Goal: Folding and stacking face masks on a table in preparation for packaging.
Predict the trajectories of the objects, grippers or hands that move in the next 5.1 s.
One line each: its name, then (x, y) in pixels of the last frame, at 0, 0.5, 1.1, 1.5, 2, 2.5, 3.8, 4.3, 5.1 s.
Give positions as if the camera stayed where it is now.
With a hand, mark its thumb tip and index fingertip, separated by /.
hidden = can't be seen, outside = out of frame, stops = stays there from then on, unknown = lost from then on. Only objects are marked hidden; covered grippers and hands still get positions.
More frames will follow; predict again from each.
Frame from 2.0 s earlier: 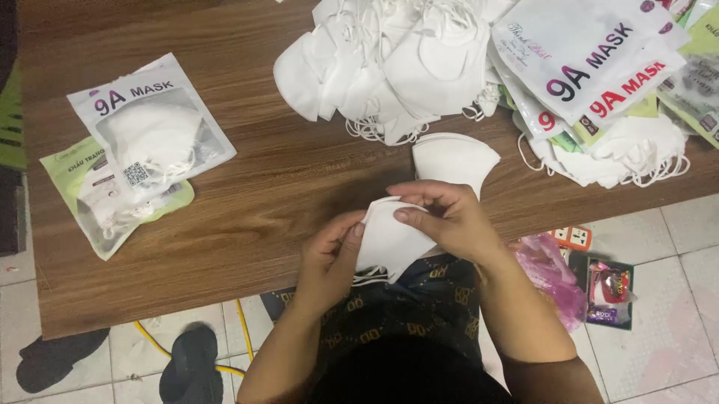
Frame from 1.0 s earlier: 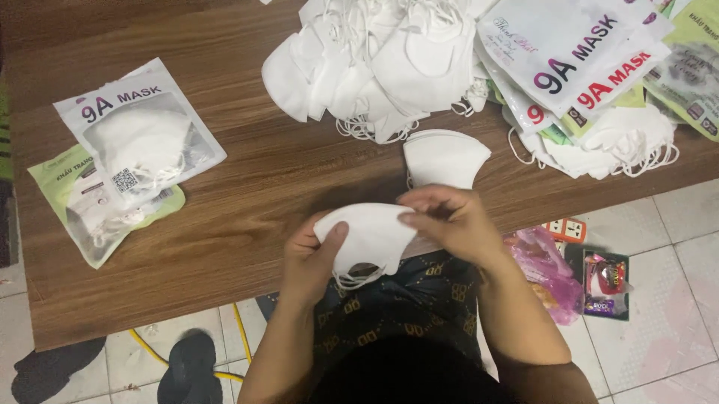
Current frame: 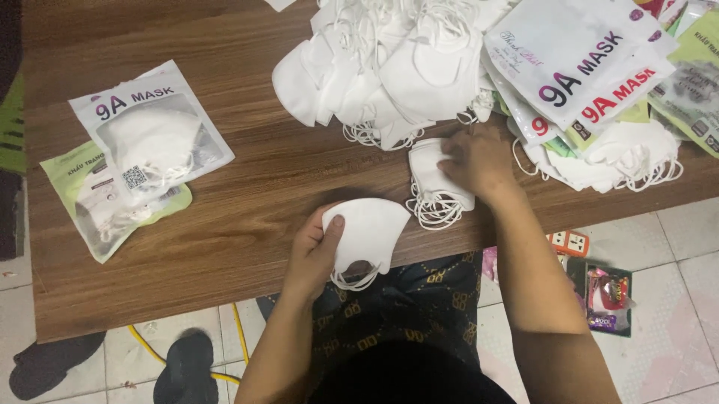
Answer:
white face mask: (440, 168) (439, 211) (379, 232) hidden hidden hidden hidden hidden hidden
white face mask: hidden (438, 158) (438, 158) (438, 158) (438, 158) (440, 168) (382, 234) hidden hidden
right hand: (444, 167)/(446, 152) (452, 198)/(456, 169) (388, 220)/(388, 195) (381, 219)/(381, 197) (401, 203)/(402, 180) (439, 166)/(446, 143) (394, 216)/(391, 208) (383, 214)/(385, 210) (446, 165)/(455, 144)

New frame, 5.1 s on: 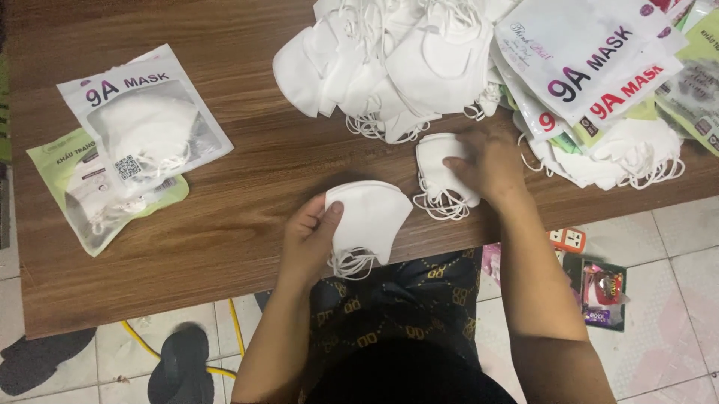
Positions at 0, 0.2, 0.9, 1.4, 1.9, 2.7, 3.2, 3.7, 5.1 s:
stack of white face masks: (367, 220) (367, 215) (367, 214) (379, 216) (370, 202) (366, 178) (369, 187) (383, 196) (355, 169)
white face mask: (448, 164) (449, 164) (405, 220) hidden hidden hidden hidden hidden hidden
white face mask: hidden hidden (454, 156) (454, 156) (454, 156) (445, 146) (390, 166) hidden hidden
white face mask: hidden hidden hidden hidden hidden hidden (459, 147) (459, 147) (423, 190)
left hand: (339, 203)/(346, 193) (340, 198)/(347, 188) (360, 190)/(364, 179) (351, 190)/(367, 181) (345, 188)/(349, 172) (344, 159)/(348, 151) (360, 164)/(364, 154) (357, 173)/(361, 157) (334, 155)/(344, 152)
right hand: (450, 160)/(459, 138) (450, 161)/(458, 143) (404, 212)/(408, 190) (387, 203)/(393, 190) (440, 172)/(444, 150) (449, 156)/(458, 147) (405, 180)/(414, 174) (395, 183)/(404, 175) (430, 170)/(436, 160)

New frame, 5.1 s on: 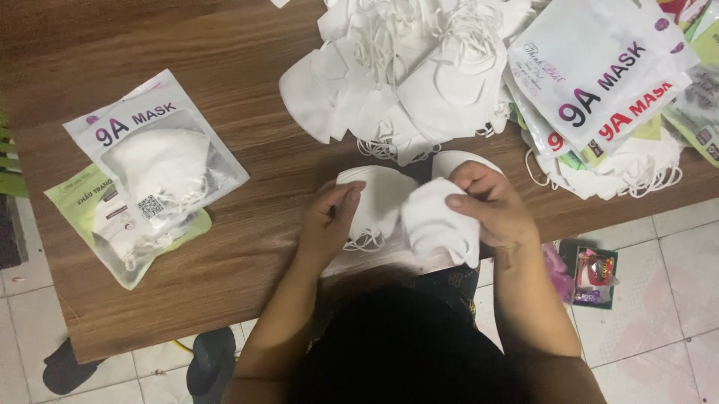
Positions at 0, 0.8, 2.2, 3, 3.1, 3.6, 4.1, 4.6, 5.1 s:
stack of white face masks: (374, 202) (373, 210) (372, 211) (370, 216) (373, 220) (384, 221) (375, 216) (367, 213) (377, 226)
white face mask: (461, 165) (461, 165) (456, 188) (402, 233) (395, 235) hidden hidden hidden hidden
white face mask: hidden hidden hidden (456, 171) (456, 171) (456, 171) (449, 187) (428, 228) (389, 228)
left hand: (354, 191)/(362, 184) (350, 197)/(355, 201) (345, 195)/(351, 197) (351, 199)/(361, 203) (357, 194)/(369, 198) (357, 202)/(363, 206) (350, 198)/(354, 200) (348, 197)/(353, 205) (355, 198)/(363, 211)
right hand: (445, 199)/(450, 188) (467, 173)/(475, 155) (470, 181)/(477, 167) (418, 203)/(412, 196) (411, 204)/(405, 198) (411, 193)/(410, 181) (458, 171)/(466, 160) (432, 204)/(436, 192) (390, 205)/(396, 196)

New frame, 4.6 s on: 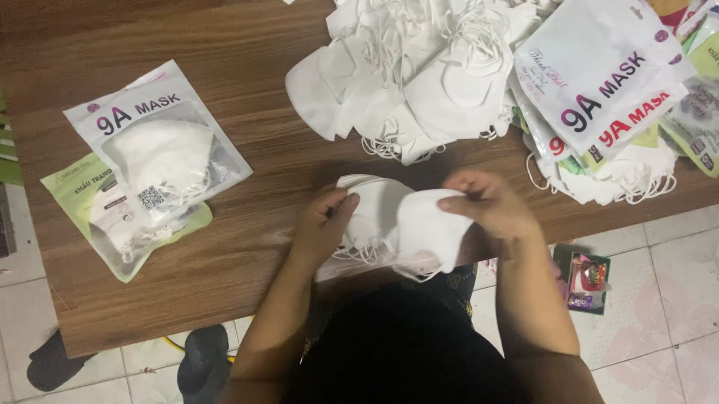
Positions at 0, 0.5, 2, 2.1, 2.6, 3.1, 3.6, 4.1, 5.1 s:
stack of white face masks: (371, 211) (381, 223) (300, 210) (303, 210) (313, 208) (321, 206) (357, 218) (346, 215) (345, 212)
white face mask: (431, 227) (393, 225) hidden hidden hidden hidden hidden hidden hidden
white face mask: hidden hidden (382, 172) (381, 174) (378, 184) (406, 208) (370, 220) hidden hidden
white face mask: hidden hidden hidden hidden hidden hidden hidden (381, 118) (365, 111)
left hand: (352, 195)/(357, 203) (361, 194)/(367, 208) (264, 204)/(270, 201) (271, 203)/(276, 200) (282, 201)/(288, 197) (294, 195)/(299, 191) (329, 201)/(337, 199) (315, 203)/(320, 200) (327, 204)/(322, 199)
right hand: (435, 204)/(440, 192) (394, 203)/(400, 194) (427, 161)/(432, 141) (406, 166)/(411, 149) (387, 168)/(388, 155) (417, 181)/(418, 170) (375, 192)/(374, 188) (371, 153)/(370, 146) (368, 93)/(363, 80)

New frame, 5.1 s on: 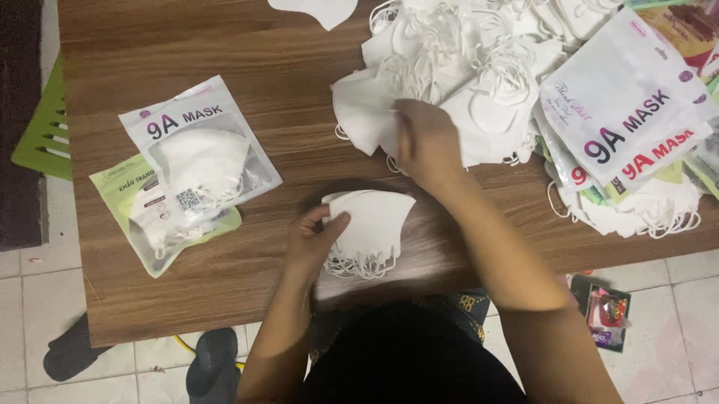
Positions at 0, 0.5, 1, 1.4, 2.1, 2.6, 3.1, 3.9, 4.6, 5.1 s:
stack of white face masks: (368, 227) (367, 229) (373, 226) (365, 222) (374, 223) (375, 227) (366, 216) (379, 206) (391, 221) (390, 231)
white face mask: (395, 132) (383, 211) (380, 217) hidden hidden hidden hidden hidden hidden hidden
small stack of white face masks: (365, 108) (365, 108) (365, 108) (365, 108) (365, 108) (374, 93) (424, 189) (477, 210) (478, 218) (478, 218)
left hand: (351, 218)/(347, 213) (340, 203)/(344, 205) (348, 208)/(350, 208) (342, 213)/(340, 207) (354, 221)/(357, 207) (356, 220)/(358, 208) (353, 204)/(358, 194) (356, 207)/(363, 192) (369, 215)/(380, 208) (382, 219)/(385, 212)
right hand: (400, 117)/(395, 104) (430, 191)/(419, 192) (420, 199)/(412, 202) (422, 191)/(423, 188) (376, 151)/(357, 115) (385, 116)/(381, 78) (448, 181)/(446, 182) (501, 203)/(517, 176) (466, 204)/(473, 186) (456, 223)/(462, 210)

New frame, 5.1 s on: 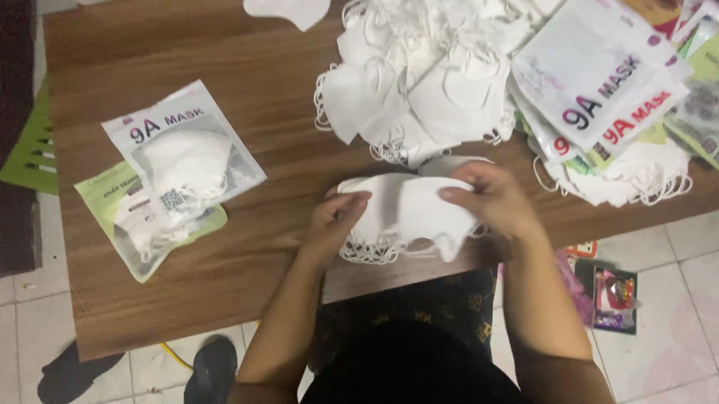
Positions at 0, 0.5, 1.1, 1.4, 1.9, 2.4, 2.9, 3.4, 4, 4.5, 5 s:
stack of white face masks: (374, 211) (382, 215) (390, 216) (389, 214) (379, 200) (379, 200) (379, 200) (379, 213) (457, 190) stops
thin bunch of white face masks: hidden hidden hidden hidden (407, 230) (399, 237) (377, 229) (308, 221) (380, 224) stops
left hand: (366, 200)/(370, 196) (371, 196)/(374, 198) (368, 201)/(370, 199) (361, 201)/(367, 195) (371, 216)/(381, 212) (371, 229)/(386, 230) (343, 233)/(351, 225) (260, 231)/(267, 222) (343, 217)/(348, 211) (350, 219)/(358, 213) (357, 225)/(363, 212)
right hand: (439, 198)/(445, 184) (387, 196)/(393, 185) (455, 189)/(458, 165) (449, 185)/(456, 172) (421, 236)/(419, 223) (395, 244)/(401, 232) (402, 239)/(403, 209) (370, 216)/(373, 167) (462, 186)/(468, 146) (477, 163)/(476, 153) (510, 173)/(510, 172)

